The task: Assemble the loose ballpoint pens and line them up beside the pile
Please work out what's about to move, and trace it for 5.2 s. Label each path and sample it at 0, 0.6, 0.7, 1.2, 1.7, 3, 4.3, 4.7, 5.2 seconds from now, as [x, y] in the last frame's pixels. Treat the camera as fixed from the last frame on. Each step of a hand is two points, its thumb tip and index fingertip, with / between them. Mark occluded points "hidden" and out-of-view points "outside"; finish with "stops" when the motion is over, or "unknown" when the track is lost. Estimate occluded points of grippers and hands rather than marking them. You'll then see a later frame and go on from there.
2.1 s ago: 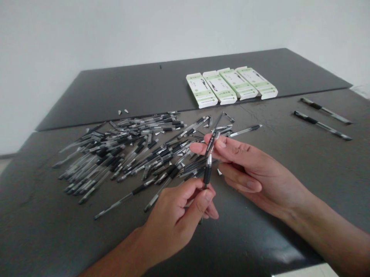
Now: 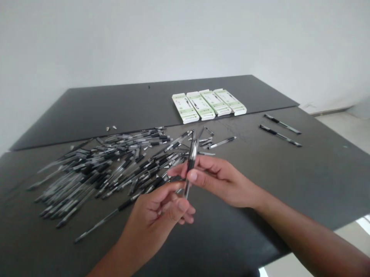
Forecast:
clear pen with black grip: [190, 169] [283, 143] [282, 143] [273, 136] stops
clear pen cap with black clip: [194, 148] [268, 139] [268, 139] [260, 132] hidden hidden hidden hidden hidden
thin black ink refill: hidden hidden hidden hidden hidden [174, 182] [172, 180] [179, 163] [168, 157]
left hand: [190, 195]/[192, 188] [180, 190]/[181, 181] [180, 190]/[182, 182] [176, 191]/[180, 182] [101, 150]/[108, 163] [133, 177]/[132, 182] [134, 177]/[134, 181] [134, 179]/[131, 182] [128, 180]/[129, 184]
right hand: [187, 174]/[178, 179] [284, 147]/[283, 145] [282, 146]/[281, 143] [275, 138]/[273, 136] [240, 143]/[240, 133] [179, 183]/[175, 181] [179, 176]/[172, 175] [183, 163]/[179, 162] [168, 157]/[168, 158]

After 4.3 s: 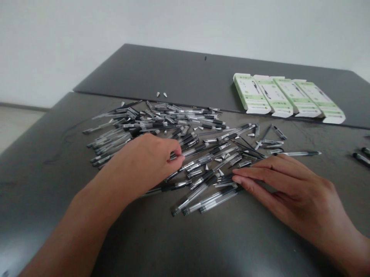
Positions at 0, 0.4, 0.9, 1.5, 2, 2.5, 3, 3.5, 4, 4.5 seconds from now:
clear pen with black grip: hidden [175, 157] [177, 155] [183, 131] [184, 128] [190, 117] [230, 151] [211, 140] [207, 133] [221, 153]
thin black ink refill: [231, 180] [240, 161] [222, 147] [210, 143] [206, 143] [249, 151] [252, 188] [254, 182] [262, 176] [327, 174]
left hand: [180, 157]/[177, 161] [180, 159]/[175, 162] [175, 159]/[173, 163] [174, 149]/[173, 153] [175, 149]/[175, 152] [185, 135]/[175, 155] [247, 187]/[221, 197] [252, 189]/[208, 183] [254, 173]/[210, 180] [279, 187]/[231, 200]
right hand: [243, 179]/[235, 175] [247, 163]/[240, 159] [224, 148]/[220, 148] [215, 144]/[211, 147] [213, 143]/[212, 147] [263, 156]/[250, 153] [271, 195]/[255, 194] [299, 182]/[271, 192] [305, 178]/outside [336, 169]/[297, 177]

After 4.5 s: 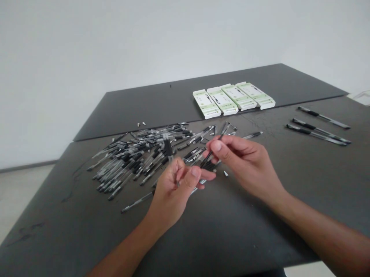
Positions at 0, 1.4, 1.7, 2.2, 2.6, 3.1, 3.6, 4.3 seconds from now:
clear pen with black grip: [169, 154] [210, 179] [204, 172] [224, 189] [232, 194] [228, 186] [212, 174] [201, 169]
clear pen cap with black clip: hidden hidden hidden hidden hidden [182, 147] [180, 137] [207, 142]
thin black ink refill: [213, 148] [256, 129] [219, 152] [249, 172] [258, 178] [243, 165] [230, 154] hidden
left hand: [199, 162]/[186, 180] [202, 184]/[199, 214] [201, 180]/[201, 202] [222, 201]/[217, 211] [224, 203]/[218, 214] [224, 197]/[212, 206] [205, 180]/[205, 194] [201, 174]/[199, 196]
right hand: [209, 146]/[206, 154] [248, 120]/[242, 132] [236, 136]/[219, 122] [218, 135]/[225, 139] [194, 140]/[192, 142] [183, 151]/[182, 148] [178, 142]/[180, 139] [209, 136]/[204, 138]

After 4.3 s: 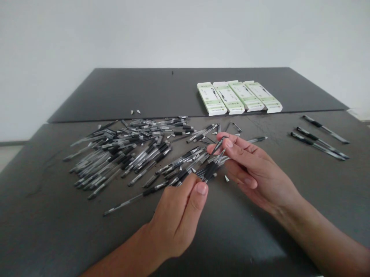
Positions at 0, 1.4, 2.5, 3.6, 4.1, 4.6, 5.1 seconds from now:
clear pen with black grip: [205, 175] [205, 172] [187, 162] [186, 164] [218, 198] [213, 192] [212, 191]
clear pen cap with black clip: [219, 145] [218, 151] [209, 182] [211, 181] [237, 222] [235, 216] [233, 214]
thin black ink refill: hidden hidden [192, 131] [191, 130] [239, 171] hidden hidden
silver cone pen tip: hidden hidden hidden hidden [235, 152] [242, 157] [233, 165]
left hand: [205, 182]/[200, 207] [203, 179]/[198, 209] [220, 185]/[190, 190] [216, 183]/[191, 196] [245, 227]/[210, 226] [240, 221]/[207, 222] [239, 218]/[207, 221]
right hand: [223, 138]/[215, 140] [225, 145]/[215, 139] [212, 186]/[203, 184] [229, 173]/[217, 172] [238, 151]/[226, 148] [244, 151]/[226, 160] [224, 174]/[221, 168]

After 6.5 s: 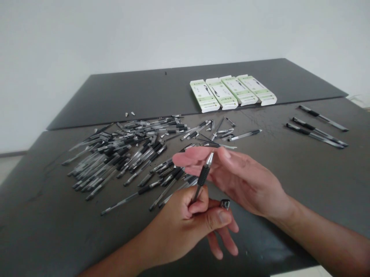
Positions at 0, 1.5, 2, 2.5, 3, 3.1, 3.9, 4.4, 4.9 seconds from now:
clear pen with black grip: [200, 185] [199, 189] [185, 176] [158, 157] [187, 172] [195, 175] [204, 178] [206, 178] [205, 175]
clear pen cap with black clip: [225, 204] [225, 210] [215, 194] [194, 175] [230, 134] [235, 131] [219, 153] [220, 159] [216, 152]
silver cone pen tip: [210, 158] [204, 161] [188, 149] [153, 130] [190, 144] [200, 149] hidden hidden hidden
left hand: [237, 211]/[203, 213] [239, 220]/[206, 218] [224, 200]/[193, 205] [205, 178]/[173, 187] [188, 170]/[188, 205] [191, 173]/[191, 211] [202, 182]/[193, 209] [201, 180]/[192, 209] [199, 179]/[195, 208]

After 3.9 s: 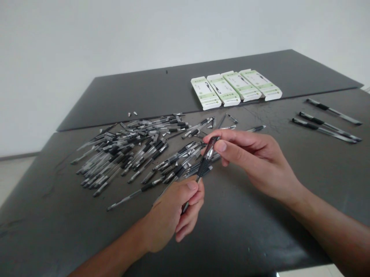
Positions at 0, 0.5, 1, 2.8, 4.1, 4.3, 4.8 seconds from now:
clear pen with black grip: [199, 174] [202, 174] [201, 171] hidden [330, 120] [328, 122] [318, 137]
clear pen cap with black clip: [210, 148] [212, 154] [208, 147] hidden [307, 112] [305, 114] [294, 125]
left hand: [202, 179]/[193, 205] [201, 177]/[193, 206] [199, 176]/[195, 204] [207, 199]/[205, 193] [223, 211]/[209, 220] [219, 203]/[209, 214] [161, 147]/[159, 159]
right hand: [212, 143]/[203, 141] [217, 144]/[208, 146] [211, 148]/[198, 147] unknown

